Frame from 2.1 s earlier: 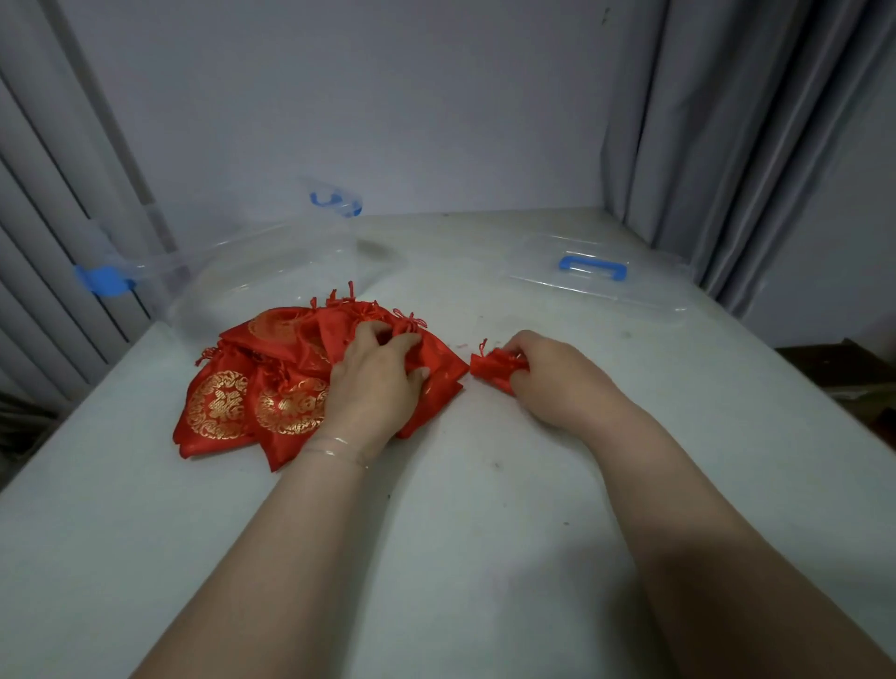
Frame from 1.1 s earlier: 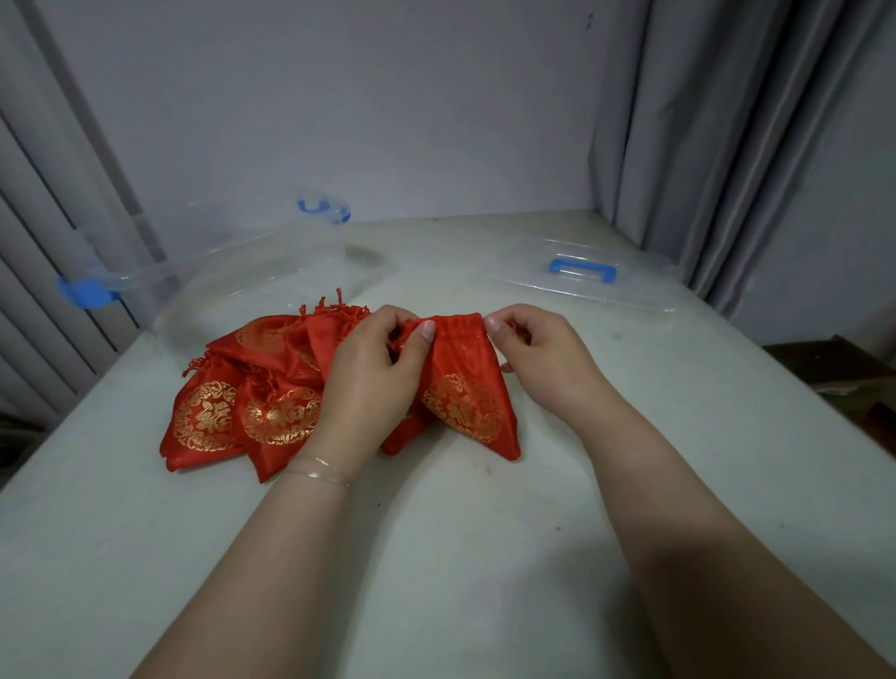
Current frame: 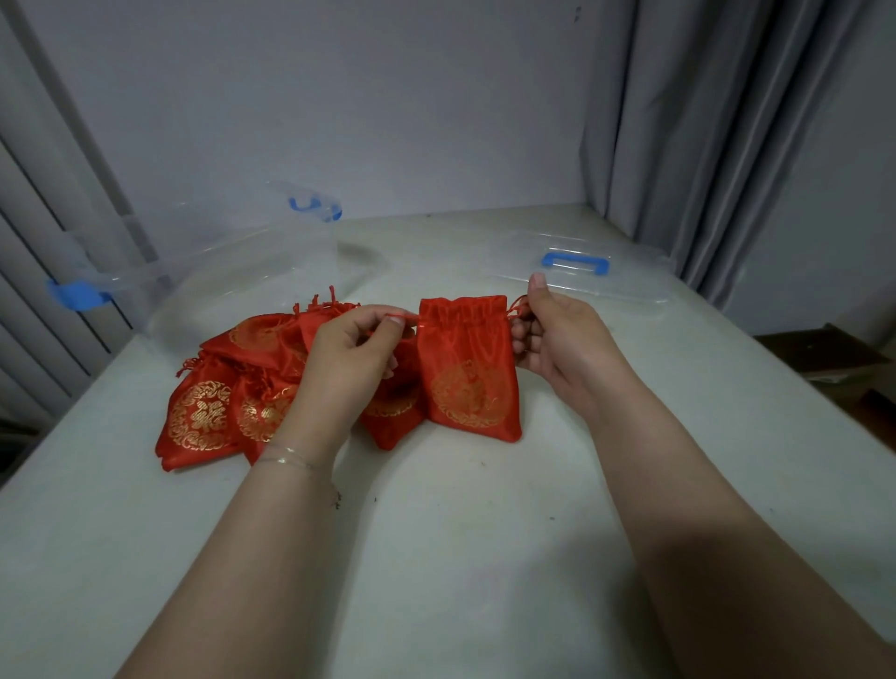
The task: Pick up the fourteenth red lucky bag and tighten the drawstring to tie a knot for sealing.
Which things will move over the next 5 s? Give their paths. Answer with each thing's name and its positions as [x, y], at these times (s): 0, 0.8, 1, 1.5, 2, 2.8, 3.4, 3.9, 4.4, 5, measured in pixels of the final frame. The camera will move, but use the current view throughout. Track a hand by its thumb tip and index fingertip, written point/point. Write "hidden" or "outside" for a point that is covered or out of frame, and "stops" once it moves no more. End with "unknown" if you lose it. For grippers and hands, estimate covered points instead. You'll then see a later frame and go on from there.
red lucky bag with gold emblem: [469, 367] [498, 342] [507, 391] [486, 415] [475, 418] [474, 418] [474, 415] [474, 414] [476, 421] [461, 424]
left hand: [393, 311]/[413, 316] [390, 328]/[388, 347] [393, 345]/[391, 365] [418, 325]/[426, 337] [459, 359]/[460, 333] [445, 335]/[456, 336] [431, 325]/[442, 334] [423, 327]/[437, 334] [426, 334]/[432, 346] [417, 337]/[434, 346]
right hand: [531, 272]/[516, 311] [625, 245]/[597, 264] [595, 255]/[571, 279] [509, 335]/[529, 363] [463, 308]/[468, 324] [460, 323]/[442, 331] [497, 290]/[486, 307] [479, 303]/[467, 320] [464, 317]/[455, 332] [453, 328]/[447, 349]

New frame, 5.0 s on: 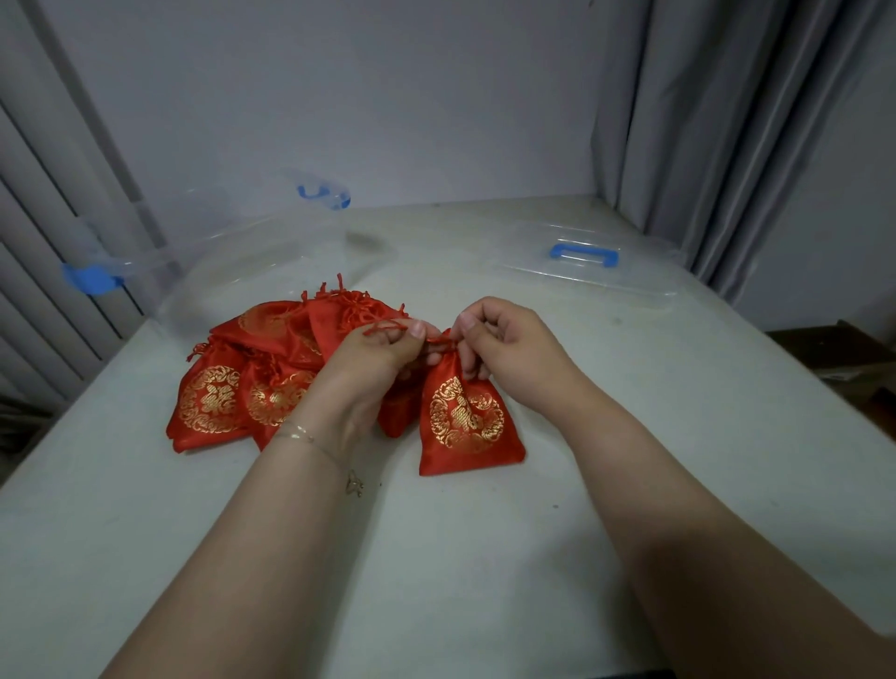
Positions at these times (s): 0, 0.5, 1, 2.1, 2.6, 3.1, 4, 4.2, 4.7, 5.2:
red lucky bag with gold emblem: [466, 412] [466, 412] [465, 408] [463, 411] [482, 421] [481, 425] [476, 425] [476, 423] [472, 402] [470, 407]
left hand: [424, 325]/[440, 334] [451, 353]/[449, 339] [442, 333]/[447, 330] [428, 337]/[430, 342] [458, 348]/[452, 360] [458, 326]/[460, 360] [454, 346]/[457, 349] [453, 341]/[459, 340] [451, 339]/[454, 332] [441, 333]/[452, 318]
right hand: [460, 316]/[454, 337] [475, 311]/[462, 330] [465, 321]/[448, 320] [476, 360]/[475, 360] [481, 350]/[483, 354] [470, 353]/[465, 350] [461, 326]/[431, 320] [458, 330]/[446, 338] [465, 341]/[444, 313] [455, 336]/[457, 337]

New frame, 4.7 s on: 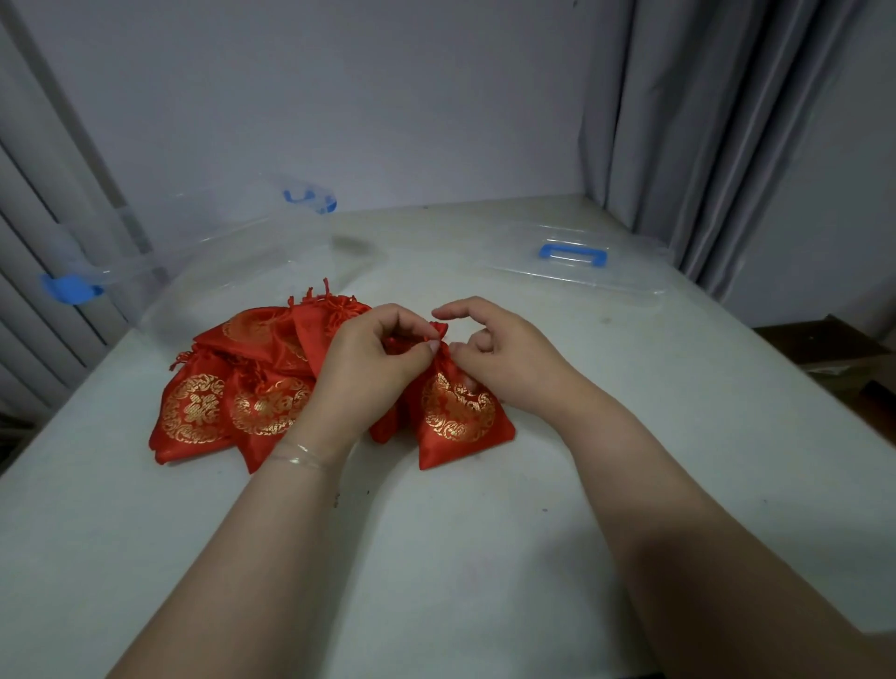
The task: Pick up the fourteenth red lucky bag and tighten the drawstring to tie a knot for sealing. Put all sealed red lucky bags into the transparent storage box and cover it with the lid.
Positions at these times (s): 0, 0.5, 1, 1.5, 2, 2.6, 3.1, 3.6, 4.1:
red lucky bag with gold emblem: [459, 406] [458, 410] [458, 414] [456, 415] [459, 407] [471, 372] [475, 370] [511, 379] hidden
transparent storage box with blue latches: [209, 265] [209, 265] [209, 265] [209, 265] [209, 265] [209, 265] [209, 252] [334, 241] [351, 248]
bunch of red lucky bags: [391, 416] [391, 416] [391, 416] [391, 416] [391, 416] [391, 416] [391, 416] [395, 377] [468, 396]
left hand: [437, 342]/[440, 335] [427, 337]/[438, 321] [430, 340]/[436, 335] [445, 337]/[435, 339] [448, 345]/[448, 349] [387, 287]/[402, 284] [249, 248]/[229, 212] [337, 245]/[354, 234] [398, 282]/[364, 262]
right hand: [451, 344]/[430, 317] [442, 339]/[443, 341] [443, 327]/[432, 335] [460, 343]/[455, 343] [468, 324]/[468, 323] [456, 339]/[458, 329] [475, 339]/[466, 321] [373, 365]/[422, 300] [446, 370]/[435, 351]

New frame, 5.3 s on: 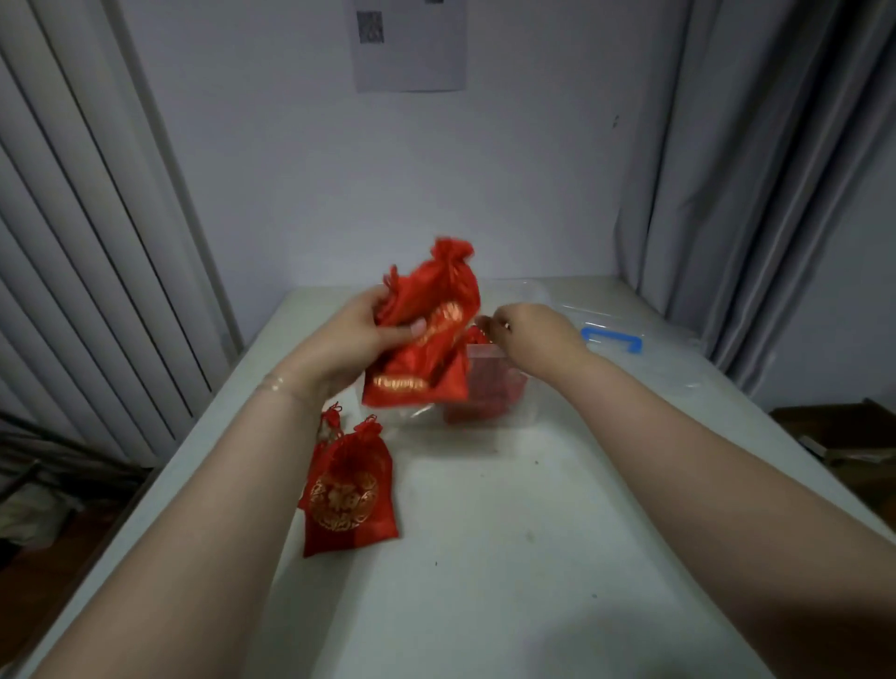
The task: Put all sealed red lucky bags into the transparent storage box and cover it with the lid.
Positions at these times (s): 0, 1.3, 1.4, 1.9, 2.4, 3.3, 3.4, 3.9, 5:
transparent lid with blue handle: [613, 346] [613, 346] [613, 346] [613, 346] [613, 346] [623, 351] [626, 328] [477, 285] [452, 325]
bunch of red lucky bags: [424, 333] [429, 399] stops
small bunch of red lucky bags: [319, 455] [298, 478] [299, 480] [350, 380] [402, 349] stops
red lucky bag with gold emblem: [349, 494] [340, 521] [342, 522] [456, 273] [469, 363] hidden hidden hidden hidden
left hand: [427, 331]/[429, 306] [334, 465]/[332, 458] [337, 466]/[340, 463] [372, 345]/[384, 352] [413, 306]/[389, 285] [443, 315]/[422, 356] [443, 314]/[421, 350] [324, 273]/[351, 292] [350, 333]/[316, 314]
right hand: [482, 312]/[499, 332] [345, 507]/[366, 434] [357, 501]/[360, 447] [496, 274]/[490, 263] [506, 313]/[501, 313] [616, 367]/[623, 359] [625, 343]/[631, 335] [506, 305]/[501, 287] [508, 331]/[504, 312]

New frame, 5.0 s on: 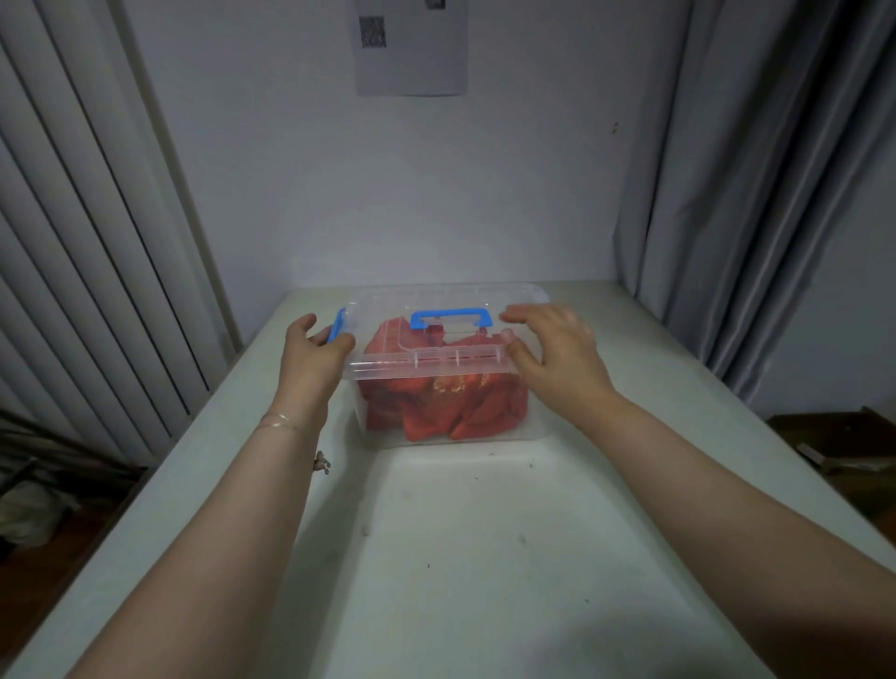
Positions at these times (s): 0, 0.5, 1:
left hand: [347, 334]/[313, 314] [313, 335]/[332, 326] [351, 408]/[370, 396]
right hand: [504, 334]/[500, 316] [549, 334]/[546, 333] [553, 326]/[570, 321]

